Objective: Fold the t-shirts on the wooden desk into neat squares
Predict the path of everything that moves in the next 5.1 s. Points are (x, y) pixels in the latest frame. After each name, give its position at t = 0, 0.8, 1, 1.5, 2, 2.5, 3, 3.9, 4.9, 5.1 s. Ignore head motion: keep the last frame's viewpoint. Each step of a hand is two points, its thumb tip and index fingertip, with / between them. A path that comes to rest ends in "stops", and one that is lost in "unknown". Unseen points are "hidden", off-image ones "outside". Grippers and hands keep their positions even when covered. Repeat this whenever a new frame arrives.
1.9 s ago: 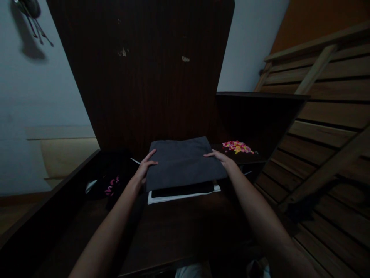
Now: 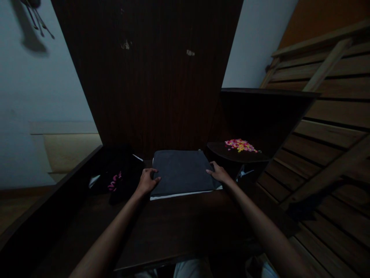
left hand: (160, 178)/(157, 172) (178, 170)/(173, 163) (176, 162)/(172, 157) (173, 163)/(170, 156) (181, 166)/(177, 161) (184, 168)/(180, 161) (184, 168)/(180, 160) (184, 168)/(180, 160) (181, 166)/(174, 158) (182, 167)/(175, 159)
right hand: (205, 171)/(207, 166) (185, 173)/(187, 166) (187, 163)/(190, 157) (190, 160)/(194, 154) (183, 163)/(184, 157) (185, 162)/(189, 156) (185, 163)/(186, 157) (183, 165)/(184, 157) (183, 170)/(184, 163) (184, 173)/(184, 165)

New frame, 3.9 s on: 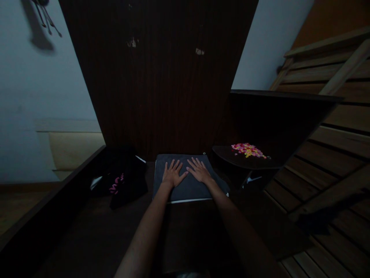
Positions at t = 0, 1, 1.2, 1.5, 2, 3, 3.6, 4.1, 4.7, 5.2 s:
black t-shirt with pink lettering: (118, 178) (118, 178) (118, 178) (118, 178) (118, 178) (124, 175) (139, 173) (171, 172) (164, 177) (164, 171)
left hand: (188, 172)/(183, 164) (185, 170)/(178, 161) (185, 171)/(178, 161) (185, 170)/(178, 161) (179, 192)/(177, 178) (146, 175)/(147, 174) (158, 185)/(161, 174) (146, 177)/(144, 171) (124, 167)/(126, 165) (112, 167)/(121, 165)
right hand: (187, 169)/(187, 160) (187, 174)/(187, 167) (187, 177)/(188, 168) (188, 177)/(188, 169) unknown

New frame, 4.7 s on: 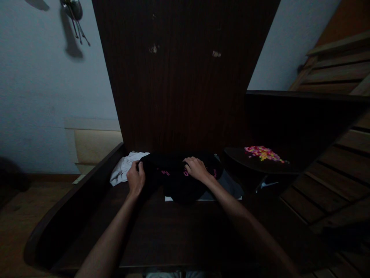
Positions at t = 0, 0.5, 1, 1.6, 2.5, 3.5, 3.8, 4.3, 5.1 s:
black t-shirt with pink lettering: (176, 175) (178, 168) (179, 179) (156, 153) (175, 195) (175, 202) (177, 200) (173, 202) (166, 213)
left hand: (140, 163)/(141, 161) (130, 162)/(137, 161) (175, 197)/(167, 164) (130, 149)/(123, 144) (167, 183)/(171, 169) (181, 198)/(187, 190) (177, 186)/(177, 194) (178, 180)/(173, 169) (184, 216)/(177, 202)
right hand: (185, 166)/(181, 163) (200, 138)/(197, 139) (203, 178)/(198, 164) (184, 137)/(178, 131) (195, 190)/(191, 178) (204, 162)/(206, 160) (199, 178)/(197, 175) (171, 223)/(162, 216) (174, 178)/(159, 178)

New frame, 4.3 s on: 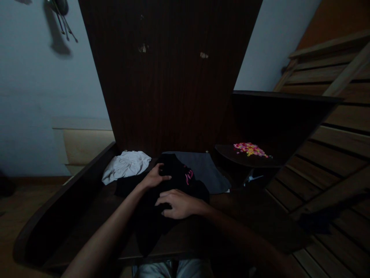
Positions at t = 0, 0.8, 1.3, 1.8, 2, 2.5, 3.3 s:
black t-shirt with pink lettering: (165, 198) (159, 208) (160, 189) (158, 190) (158, 193) (152, 200) (158, 206)
left hand: (170, 177)/(165, 166) (174, 209)/(168, 197) (138, 179)/(143, 173) (144, 182)/(144, 165) (147, 195)/(145, 171) (136, 186)/(140, 180) (154, 188)/(154, 189)
right hand: (162, 216)/(154, 211) (166, 175)/(152, 175) (183, 155)/(179, 156) (183, 176)/(178, 166) (178, 190)/(173, 172) (188, 170)/(185, 164) (200, 152)/(201, 158)

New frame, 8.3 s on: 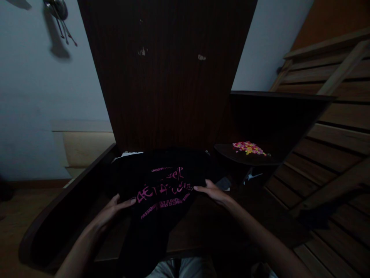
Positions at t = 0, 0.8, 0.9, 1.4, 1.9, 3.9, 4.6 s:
black t-shirt with pink lettering: (162, 193) (165, 204) (166, 204) (165, 196) (165, 208) stops
right hand: (194, 188)/(194, 183) (214, 227)/(195, 195) (212, 229)/(194, 195) (205, 187)/(203, 182) (213, 206)/(205, 198) (214, 167)/(216, 161) (210, 192)/(214, 188)

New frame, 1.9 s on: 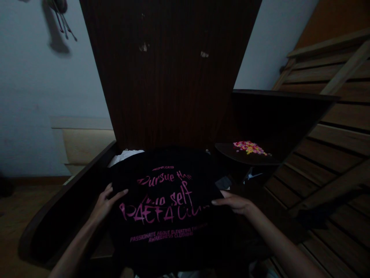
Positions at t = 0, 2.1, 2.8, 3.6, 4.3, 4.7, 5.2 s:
left hand: (127, 190)/(124, 184) (104, 157)/(87, 149) (146, 187)/(142, 176) (137, 156)/(136, 156) (143, 153)/(143, 150) (149, 147)/(148, 149) (149, 152)/(152, 150)
right hand: (214, 205)/(206, 196) (215, 166)/(217, 160) (210, 190)/(214, 187) (219, 202)/(220, 197) (208, 175)/(209, 176) (195, 153)/(196, 150) (197, 151)/(198, 150)

